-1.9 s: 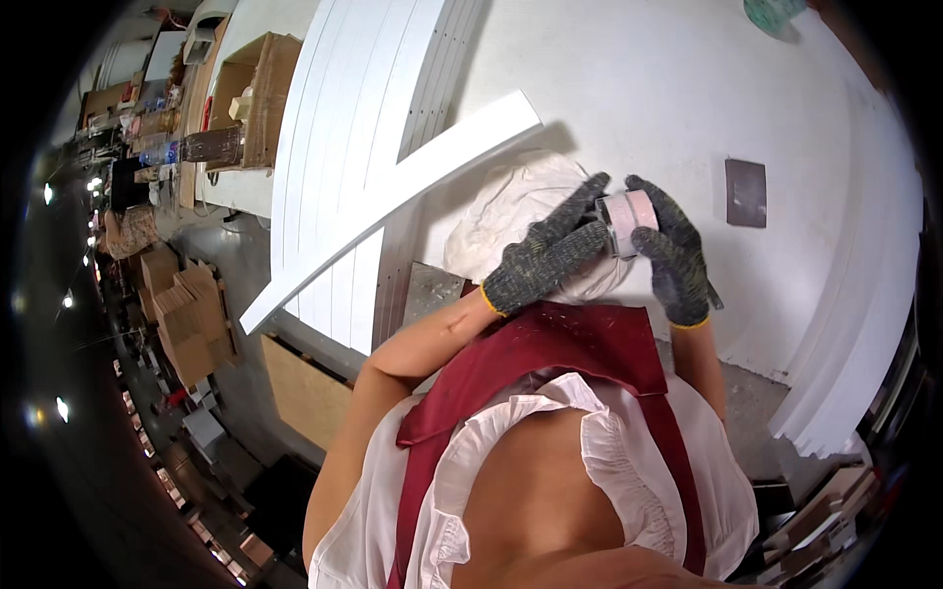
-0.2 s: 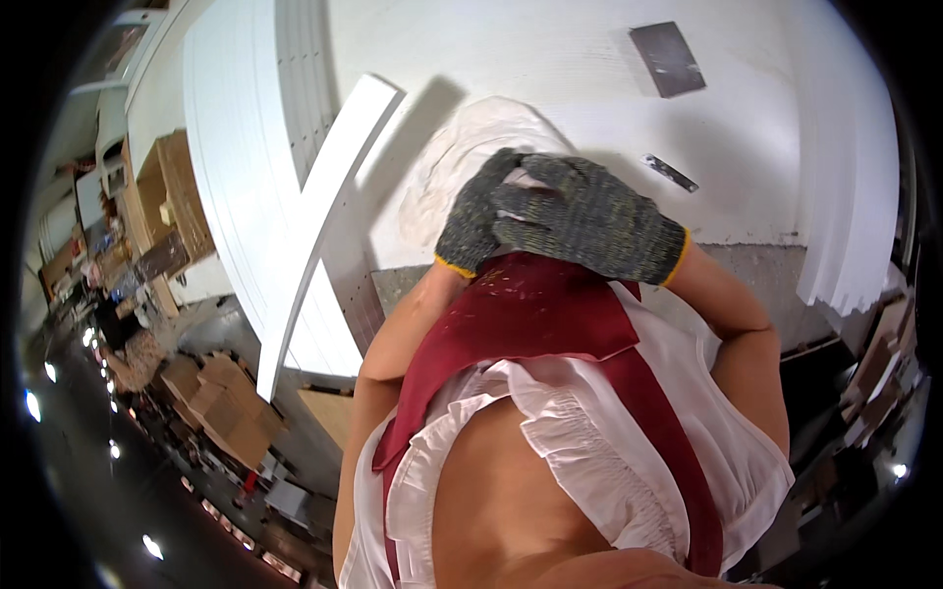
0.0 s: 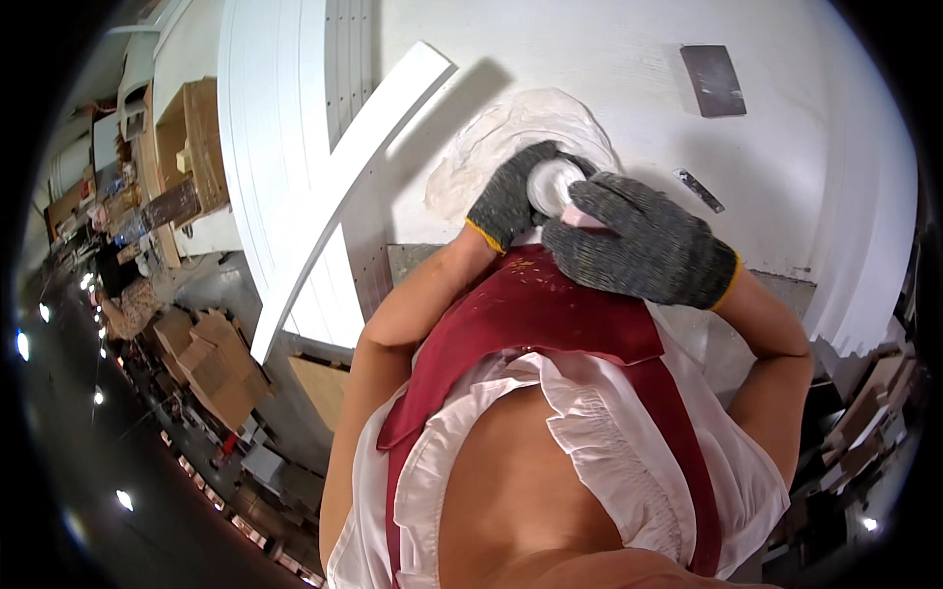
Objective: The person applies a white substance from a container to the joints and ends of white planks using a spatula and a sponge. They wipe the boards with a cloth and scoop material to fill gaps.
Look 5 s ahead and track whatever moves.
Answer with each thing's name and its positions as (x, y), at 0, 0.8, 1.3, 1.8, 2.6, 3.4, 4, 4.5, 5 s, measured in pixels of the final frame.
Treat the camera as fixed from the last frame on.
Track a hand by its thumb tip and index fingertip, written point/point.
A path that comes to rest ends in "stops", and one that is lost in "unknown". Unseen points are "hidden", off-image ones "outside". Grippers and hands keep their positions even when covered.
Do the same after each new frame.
small jar of white putty: (554, 187) (512, 180) (495, 189) (495, 205) (491, 204) (477, 201) (235, 161) stops
round pink lid: (582, 215) (680, 108) stops
narrow metal putty blade: (701, 191) (671, 232) (654, 252) (608, 214) (492, 213) (509, 186) (452, 46) (444, 44) (441, 46)
long white plank: (324, 191) (324, 191) (324, 191) (324, 191) (324, 191) (324, 191) (342, 198) stops
left hand: (561, 196)/(564, 158) (530, 169)/(532, 150) (540, 204)/(539, 179) (535, 217)/(535, 189) (501, 195)/(502, 174) (510, 202)/(497, 170) (221, 150)/(235, 128) (222, 149)/(239, 128) (223, 146)/(240, 135)
right hand: (590, 256)/(561, 242) (700, 205)/(693, 185) (666, 259)/(663, 240) (626, 224)/(619, 207) (529, 229)/(517, 210) (556, 198)/(533, 189) (502, 85)/(486, 64) (493, 84)/(475, 63) (500, 83)/(476, 63)

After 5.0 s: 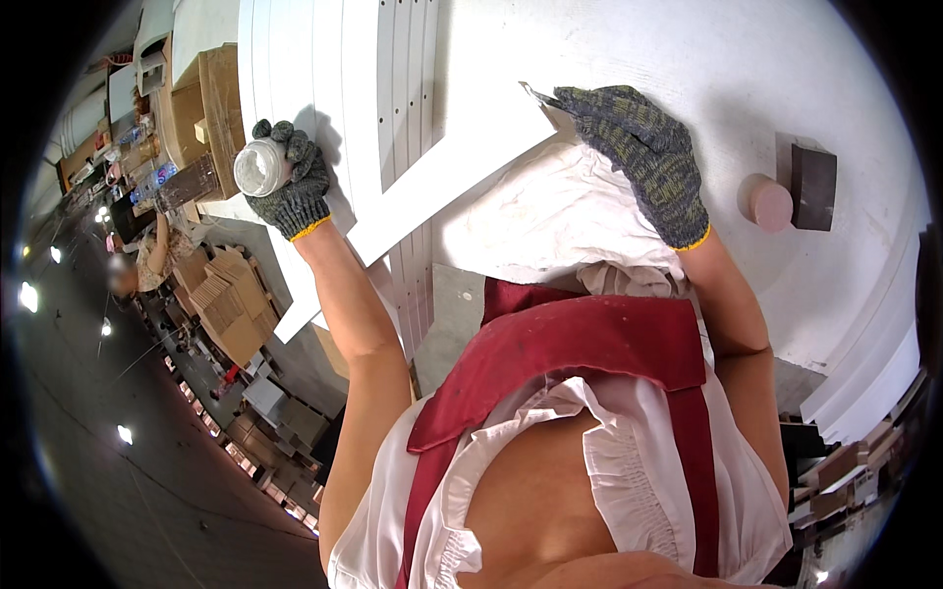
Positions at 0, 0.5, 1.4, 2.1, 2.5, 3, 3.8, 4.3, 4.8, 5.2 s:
small jar of white putty: (262, 168) (263, 165) (265, 162) (266, 162) (266, 160) (269, 158) (267, 155) stops
narrow metal putty blade: (547, 99) (552, 96) (564, 113) (564, 111) (570, 133) (570, 118) (601, 149) (582, 160) (587, 166) (580, 142)
left hand: (243, 149)/(263, 136) (239, 149)/(264, 128) (245, 146)/(268, 124) (241, 152)/(271, 120) (247, 142)/(271, 120) (243, 146)/(273, 114) stops
right hand: (596, 138)/(575, 108) (597, 129)/(573, 97) (603, 144)/(584, 122) (608, 139)/(580, 118) (615, 154)/(589, 133) (619, 147)/(593, 113) (628, 214)/(621, 164) (628, 202)/(602, 166) (620, 205)/(591, 179) (625, 181)/(600, 158)

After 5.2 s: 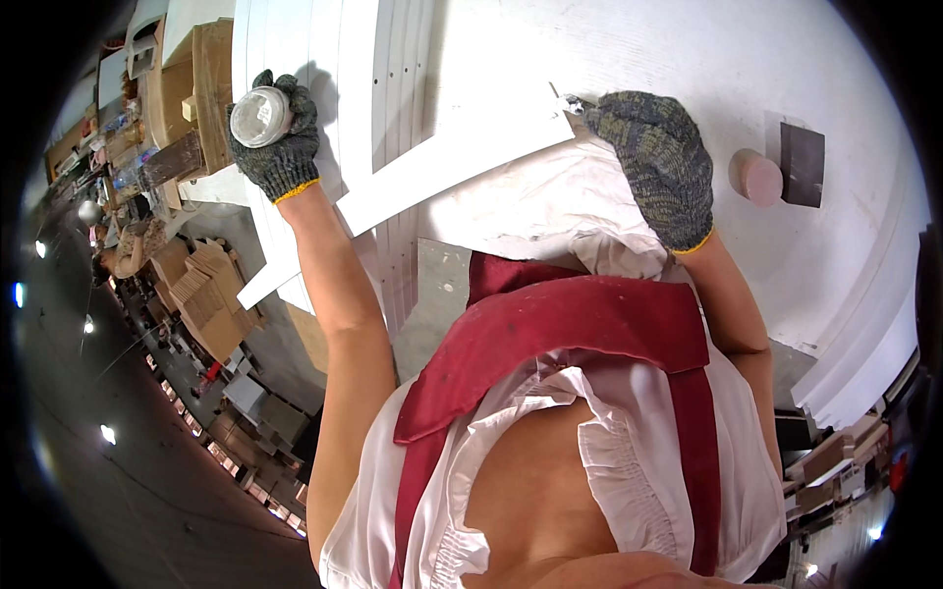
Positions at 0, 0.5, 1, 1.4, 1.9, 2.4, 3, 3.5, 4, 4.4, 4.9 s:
narrow metal putty blade: (578, 106) (586, 115) (586, 91) (590, 112) (588, 127) (591, 137) (585, 119) (572, 108) (576, 99) (578, 91) (571, 90)
right hand: (622, 146)/(598, 121) (631, 141)/(621, 108) (645, 116)/(618, 90) (635, 116)/(620, 104) (634, 156)/(615, 132) (631, 164)/(613, 136) (624, 136)/(605, 115) (607, 136)/(590, 110) (609, 124)/(590, 99) stops

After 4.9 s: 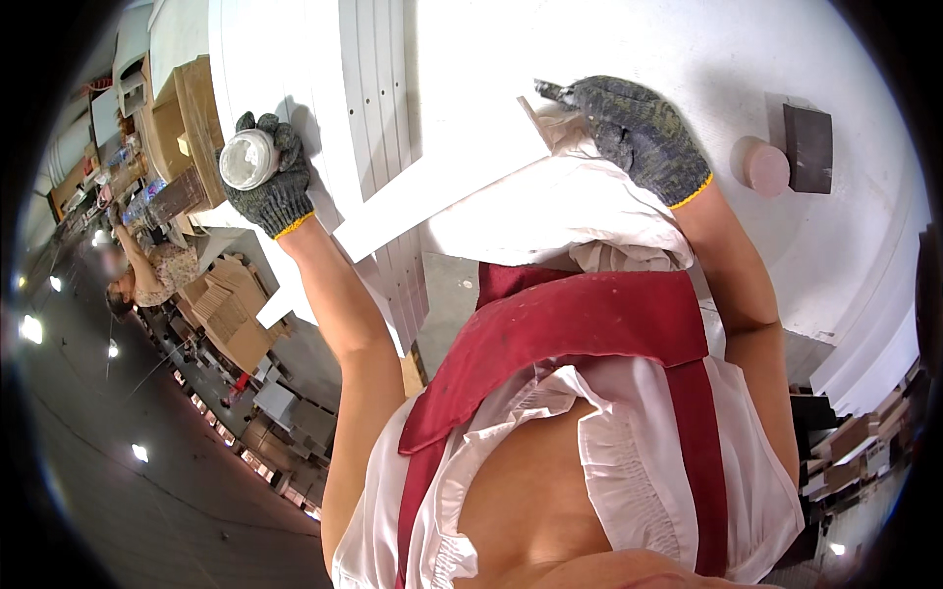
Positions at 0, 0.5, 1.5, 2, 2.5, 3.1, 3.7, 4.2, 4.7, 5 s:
small jar of white putty: (248, 159) (251, 154) (263, 131) (262, 128) (261, 132) stops
narrow metal putty blade: (553, 91) (573, 123) (550, 123) (597, 140) (559, 88) (579, 105) (569, 78) (553, 92) (571, 112) (555, 96)
long white plank: (376, 221) (381, 216) (390, 196) stops
left hand: (219, 152)/(251, 116) (221, 153)/(253, 114) (231, 136)/(255, 98) (236, 130)/(260, 98) (239, 130)/(257, 97) (244, 128)/(259, 98) (242, 130)/(257, 101) (236, 133)/(256, 99) (231, 135)/(255, 100) (243, 129)/(259, 101)
right hand: (596, 120)/(573, 99) (611, 158)/(588, 131) (598, 130)/(574, 105) (644, 157)/(617, 140) (617, 108)/(583, 91) (643, 128)/(598, 108) (618, 110)/(588, 85) (602, 122)/(574, 97) (601, 131)/(576, 107) (590, 116)/(567, 98)

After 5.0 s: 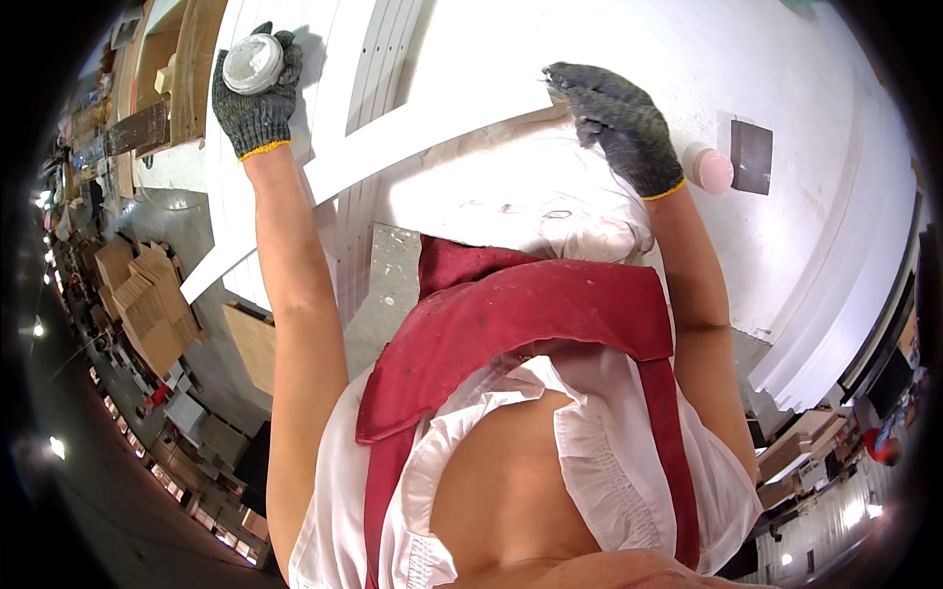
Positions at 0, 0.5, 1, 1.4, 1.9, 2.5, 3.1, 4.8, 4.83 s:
narrow metal putty blade: (551, 78) (563, 97) (574, 101) (578, 80) (548, 72) (563, 102) (553, 85) (561, 77) (563, 79)
left hand: (248, 47)/(267, 31) (227, 56)/(269, 28) (224, 57)/(266, 31) (229, 55)/(265, 31) (227, 60)/(266, 33) (224, 54)/(266, 29) (227, 56)/(269, 30) (244, 45)/(274, 27) (240, 48)/(272, 27)
right hand: (579, 96)/(559, 83) (605, 117)/(584, 115) (609, 126)/(591, 116) (612, 105)/(592, 94) (580, 107)/(568, 82) (593, 132)/(579, 114) (592, 111)/(569, 100) (602, 85)/(577, 68) (603, 88)/(579, 73)

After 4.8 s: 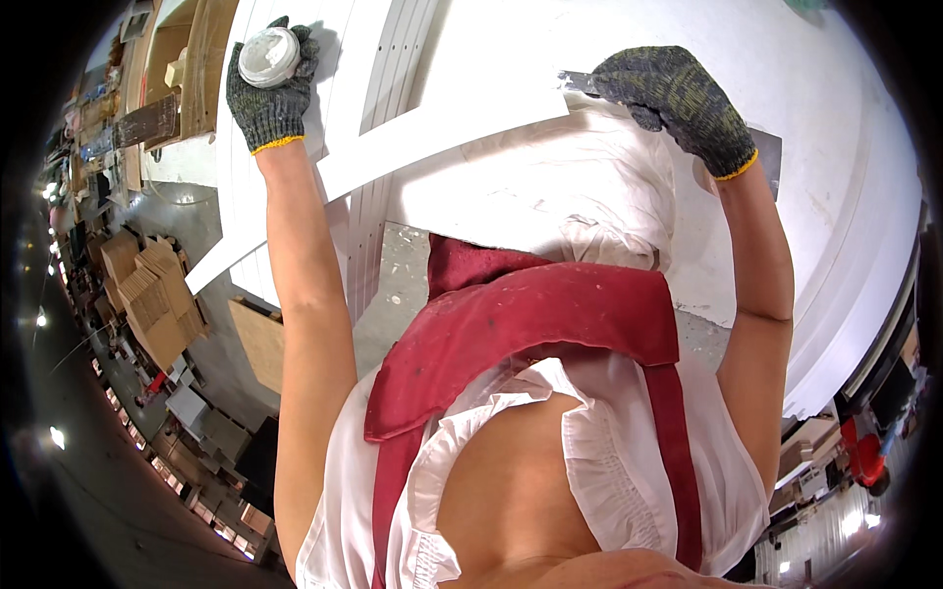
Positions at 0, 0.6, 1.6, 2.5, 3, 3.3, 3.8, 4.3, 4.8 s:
narrow metal putty blade: (578, 81) (575, 73) (586, 109) (564, 78) (565, 77) (576, 61) (579, 114) (582, 77) (585, 71)
left hand: (253, 43)/(286, 23) (249, 43)/(284, 25) (233, 54)/(276, 29) (247, 55)/(275, 32) (256, 52)/(277, 35) (241, 52)/(278, 31) (274, 41)/(290, 27) (251, 50)/(288, 24) (248, 51)/(287, 24)
right hand: (618, 91)/(594, 76) (622, 102)/(603, 86) (627, 129)/(607, 118) (602, 92)/(581, 83) (595, 96)/(577, 80) (609, 89)/(593, 69) (618, 123)/(607, 110) (623, 100)/(599, 79) (620, 95)/(606, 78)

